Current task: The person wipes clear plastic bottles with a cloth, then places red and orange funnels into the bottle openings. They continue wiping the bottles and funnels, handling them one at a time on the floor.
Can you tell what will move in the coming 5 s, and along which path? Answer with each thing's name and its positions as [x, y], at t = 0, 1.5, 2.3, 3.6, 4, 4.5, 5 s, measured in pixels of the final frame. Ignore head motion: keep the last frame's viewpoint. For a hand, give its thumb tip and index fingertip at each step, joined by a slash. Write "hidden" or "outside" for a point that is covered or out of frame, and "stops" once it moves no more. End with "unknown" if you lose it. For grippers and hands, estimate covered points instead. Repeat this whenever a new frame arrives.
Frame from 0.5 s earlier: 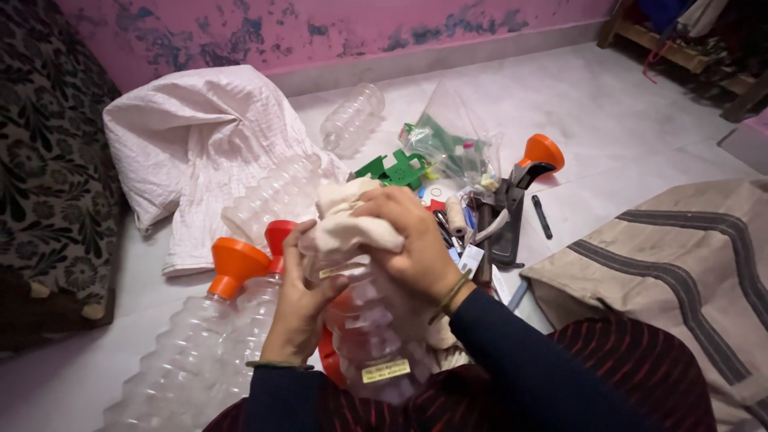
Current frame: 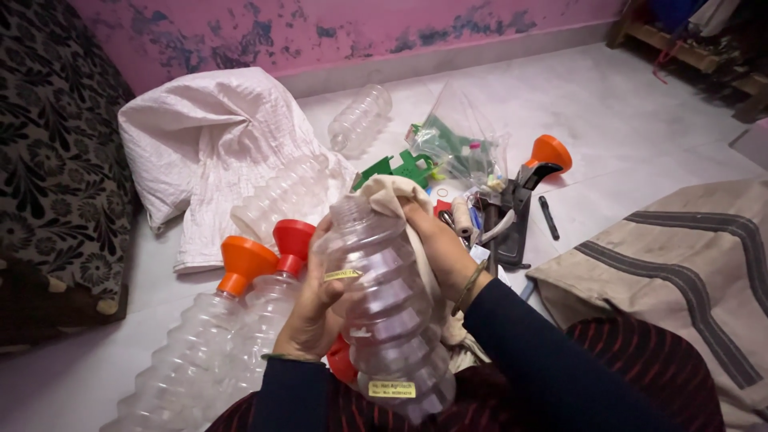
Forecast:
clear ribbed plastic bottle with yellow labels: [382, 306] [241, 260] [282, 238] [330, 270] stops
cream wiping cloth: [402, 210] [428, 320] [424, 328] [424, 328] [434, 326] [446, 309] [431, 292]
orange plastic funnel: hidden hidden [394, 255] [399, 277] [409, 290] stops
left hand: [334, 286]/[332, 215] [271, 248]/[166, 242] [318, 253]/[232, 225] [416, 306]/[406, 287] [415, 307]/[403, 292] [403, 299]/[393, 293] [366, 282]/[399, 281]
right hand: [407, 205]/[381, 210] [344, 284]/[341, 275] [418, 266]/[427, 260] [434, 302]/[435, 281] [439, 306]/[436, 277] [464, 274]/[466, 266] [403, 336]/[394, 310]

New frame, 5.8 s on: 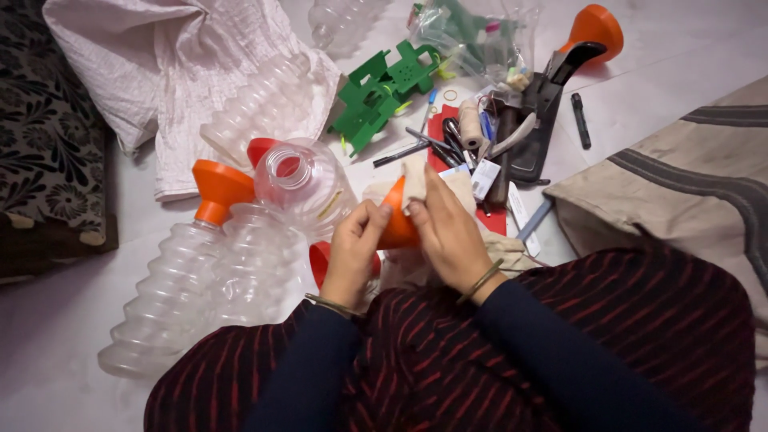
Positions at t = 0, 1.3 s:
cream wiping cloth: [430, 210] [430, 241]
right hand: [415, 205]/[425, 169] [441, 180]/[426, 171]

